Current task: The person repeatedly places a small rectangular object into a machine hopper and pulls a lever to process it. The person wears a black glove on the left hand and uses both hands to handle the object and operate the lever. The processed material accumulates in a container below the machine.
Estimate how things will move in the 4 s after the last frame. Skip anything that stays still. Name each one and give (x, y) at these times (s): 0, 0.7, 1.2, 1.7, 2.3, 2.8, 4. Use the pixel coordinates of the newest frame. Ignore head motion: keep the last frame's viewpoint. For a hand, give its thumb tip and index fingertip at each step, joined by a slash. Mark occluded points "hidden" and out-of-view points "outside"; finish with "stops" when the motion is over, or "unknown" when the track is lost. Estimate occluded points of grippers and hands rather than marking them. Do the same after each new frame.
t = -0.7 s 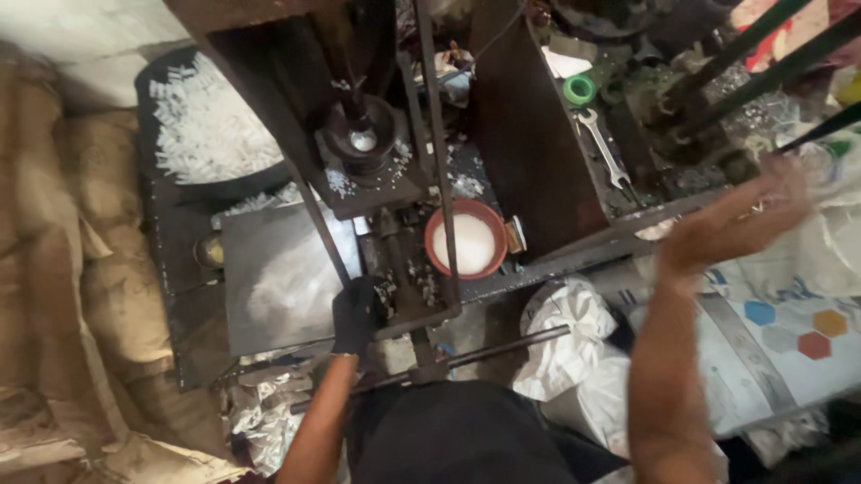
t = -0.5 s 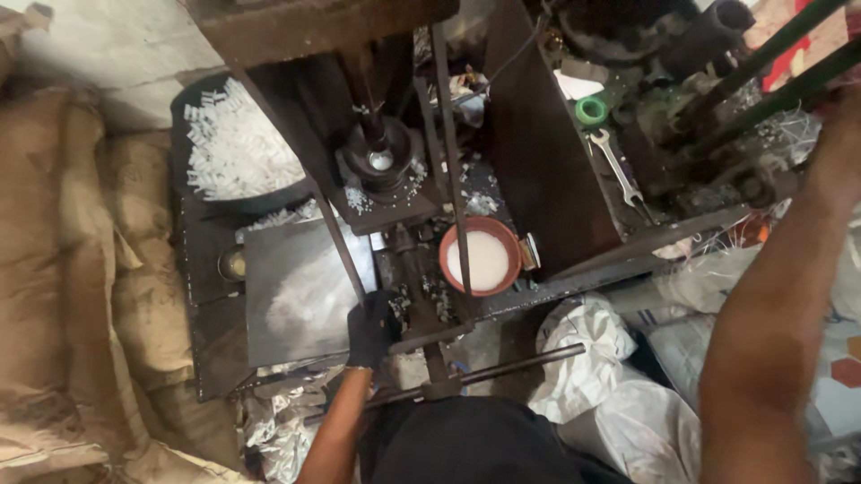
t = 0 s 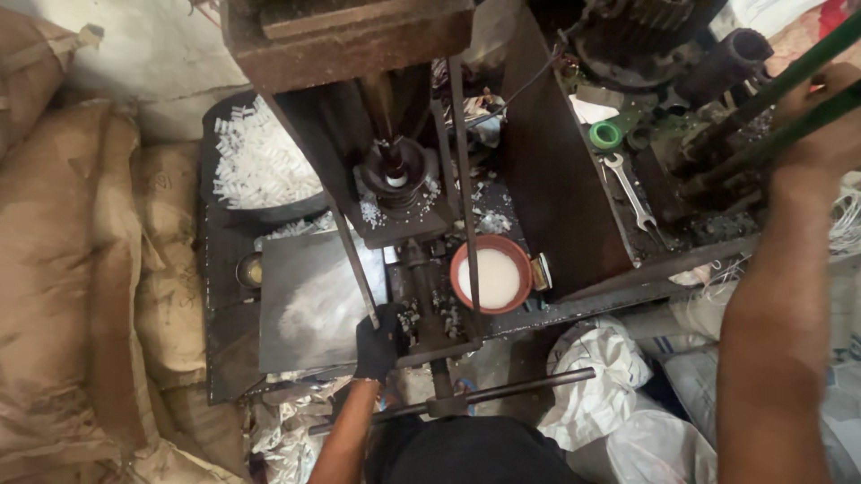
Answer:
metal T-bar screw handle: (448, 403) (448, 403) (447, 404) (451, 408) (462, 414) (447, 416) (470, 407)
left hand: (393, 307)/(403, 310) (393, 309)/(404, 311) (393, 311)/(394, 305) (355, 436)/(348, 428) (381, 433)/(370, 435) (386, 409)/(399, 408) (330, 340)/(333, 344)
right hand: (801, 81)/(808, 88) (703, 291)/(697, 286) (621, 331)/(611, 360) (614, 342)/(609, 371) (652, 350)/(638, 386) (309, 472)/(306, 465) (439, 301)/(443, 305)

